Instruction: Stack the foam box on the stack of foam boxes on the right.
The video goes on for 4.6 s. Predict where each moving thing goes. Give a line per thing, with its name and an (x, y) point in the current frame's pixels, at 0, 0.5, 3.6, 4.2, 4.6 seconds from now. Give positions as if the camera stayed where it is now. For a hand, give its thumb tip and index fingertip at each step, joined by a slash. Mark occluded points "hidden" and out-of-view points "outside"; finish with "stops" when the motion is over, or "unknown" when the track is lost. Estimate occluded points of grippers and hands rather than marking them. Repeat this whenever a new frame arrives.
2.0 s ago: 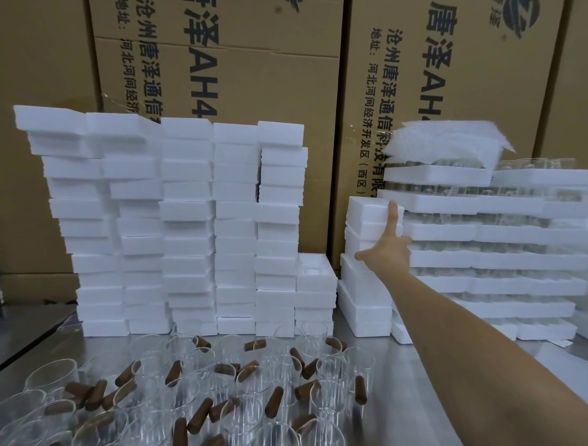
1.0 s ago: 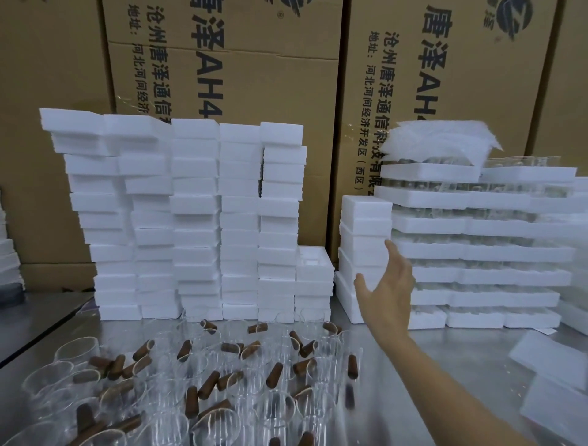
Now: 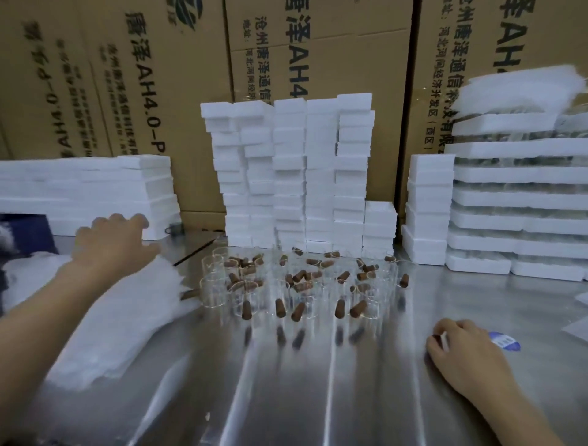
bubble wrap bag: (115, 313) (100, 308) hidden (326, 384) (344, 384)
white foam box base: (380, 212) (380, 212) hidden (477, 279) (474, 290)
white foam box lid: (379, 231) (379, 231) hidden (475, 304) (468, 315)
left hand: (159, 241)/(142, 224) (119, 253)/(107, 261) unknown

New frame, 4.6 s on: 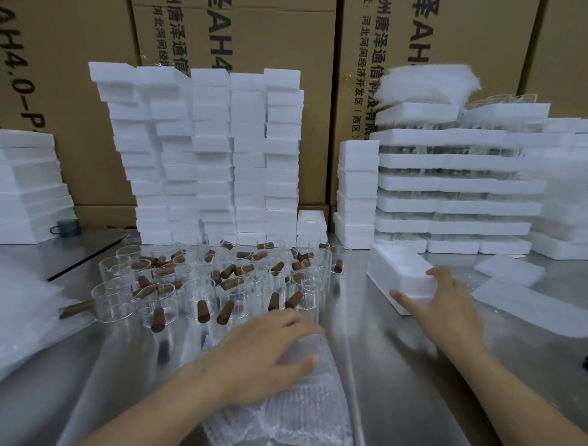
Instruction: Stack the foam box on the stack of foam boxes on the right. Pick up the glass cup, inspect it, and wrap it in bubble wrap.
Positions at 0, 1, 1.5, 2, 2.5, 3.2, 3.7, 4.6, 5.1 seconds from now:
bubble wrap bag: (280, 391) (250, 404) (250, 397) stops
white foam box base: (402, 268) (351, 320) (390, 322) stops
white foam box lid: (399, 292) (388, 280) stops
glass cup with wooden handle: (235, 297) (235, 297) (235, 297) (235, 297) (233, 299) (243, 285) (277, 300) (292, 243) (294, 242)
left hand: (320, 356)/(328, 324) (292, 323)/(287, 328) (286, 337)/(286, 335) (224, 279)/(213, 289) (231, 290)/(202, 304) (235, 279)/(212, 300) (286, 297)/(262, 314) (301, 291)/(294, 287) (302, 292)/(294, 286)
right hand: (393, 291)/(429, 274) (408, 306)/(392, 293) (410, 305)/(424, 313) (389, 290)/(394, 297) (387, 293)/(392, 301) (376, 287)/(376, 293) (286, 286)/(262, 314) (298, 271)/(282, 284) (298, 273)/(283, 285)

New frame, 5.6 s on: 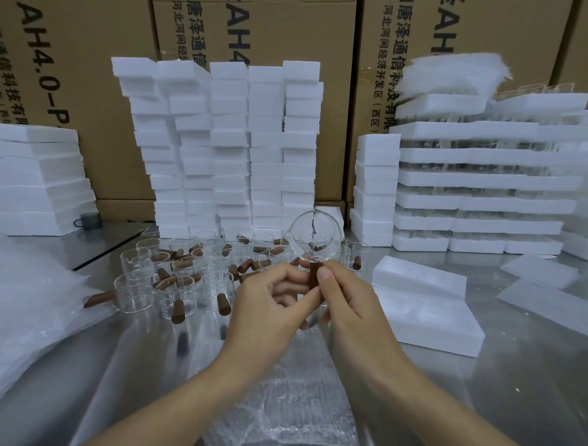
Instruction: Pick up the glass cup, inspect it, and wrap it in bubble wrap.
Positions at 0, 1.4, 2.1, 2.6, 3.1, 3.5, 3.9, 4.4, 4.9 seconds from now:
glass cup with wooden handle: (315, 236) (316, 237) (313, 242) (314, 241) (320, 234) (315, 236) (311, 235) (312, 236) (314, 258)
left hand: (324, 286)/(315, 282) (325, 287)/(316, 282) (327, 291)/(311, 286) (317, 267)/(281, 226) (312, 262)/(292, 213) (309, 263)/(290, 217) (307, 262)/(286, 217) (308, 262)/(290, 219) (328, 284)/(302, 231)
right hand: (320, 267)/(305, 284) (321, 267)/(303, 281) (311, 274)/(307, 275) (326, 264)/(316, 280) (322, 264)/(301, 269) (318, 265)/(298, 273) (317, 265)/(292, 272) (320, 264)/(294, 270) (352, 251)/(340, 250)

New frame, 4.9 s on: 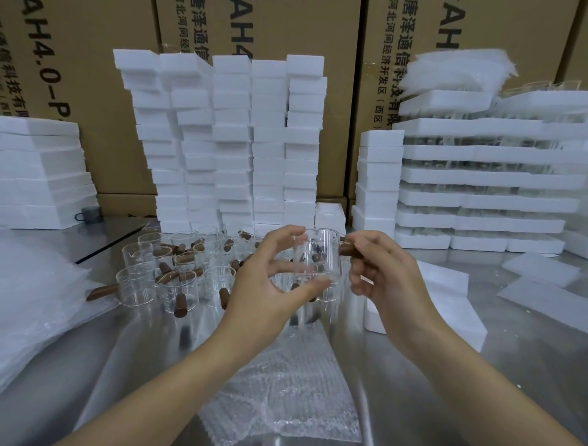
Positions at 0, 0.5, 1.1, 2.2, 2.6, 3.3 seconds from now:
glass cup with wooden handle: (318, 253) (311, 247) (319, 250) (322, 262) (314, 260) (339, 237)
left hand: (332, 279)/(307, 226) (322, 270)/(302, 224) (323, 273)/(303, 232) (329, 284)/(308, 234) (325, 287)/(306, 239) (320, 290)/(300, 291)
right hand: (356, 246)/(344, 246) (318, 273)/(327, 236) (324, 274)/(332, 230) (326, 285)/(337, 226) (334, 278)/(334, 239) (352, 259)/(337, 274)

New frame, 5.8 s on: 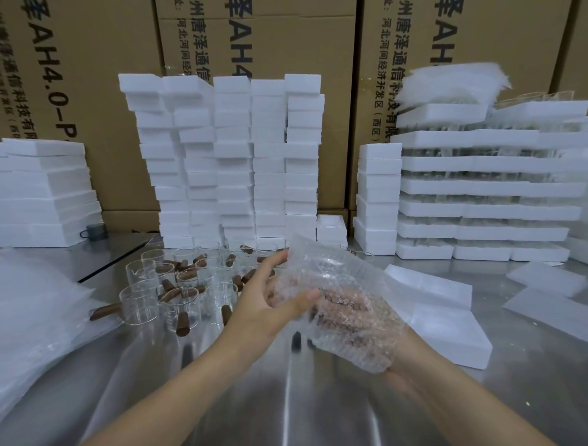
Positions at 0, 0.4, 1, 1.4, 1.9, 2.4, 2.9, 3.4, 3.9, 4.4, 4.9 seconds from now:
bubble wrap bag: (340, 302) (341, 305) hidden hidden hidden hidden (319, 305) (326, 304) (305, 308) (318, 317) (299, 307)
glass cup with wooden handle: hidden hidden hidden hidden hidden hidden (305, 294) (313, 299) (302, 299) (316, 304) (297, 296)
left hand: (315, 290)/(292, 247) (294, 268)/(286, 244) unknown

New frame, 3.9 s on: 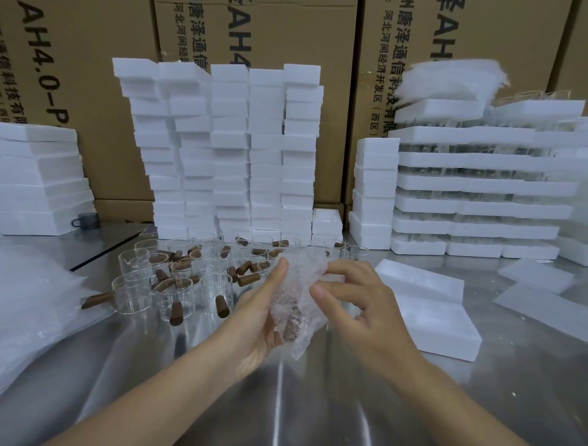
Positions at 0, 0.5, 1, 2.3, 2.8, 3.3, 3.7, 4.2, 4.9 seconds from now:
bubble wrap bag: (300, 299) (313, 308) (294, 298) (306, 302) (323, 349) (306, 282) (296, 268) (307, 282) (320, 307)
white foam box base: (422, 323) (422, 323) (422, 323) (422, 323) (422, 323) (422, 324) (351, 338) (340, 333) (326, 339)
glass cup with wooden handle: (297, 290) (311, 295) (292, 287) (304, 293) (312, 335) (292, 290) (283, 282) (289, 289) (303, 309)
left hand: (291, 257)/(315, 270) (318, 282)/(310, 271) (284, 256)/(301, 270) (307, 276)/(305, 276) (340, 350)/(336, 307) (303, 279)/(287, 297) (290, 260)/(276, 290) (307, 283)/(298, 284) (321, 322)/(302, 312)
right hand: (314, 288)/(304, 292) (322, 300)/(335, 287) (296, 311)/(292, 269) (328, 271)/(321, 277) (323, 321)/(324, 342) (379, 306)/(387, 311) (314, 323)/(306, 327) (354, 313)/(356, 296) (359, 320)/(360, 306)

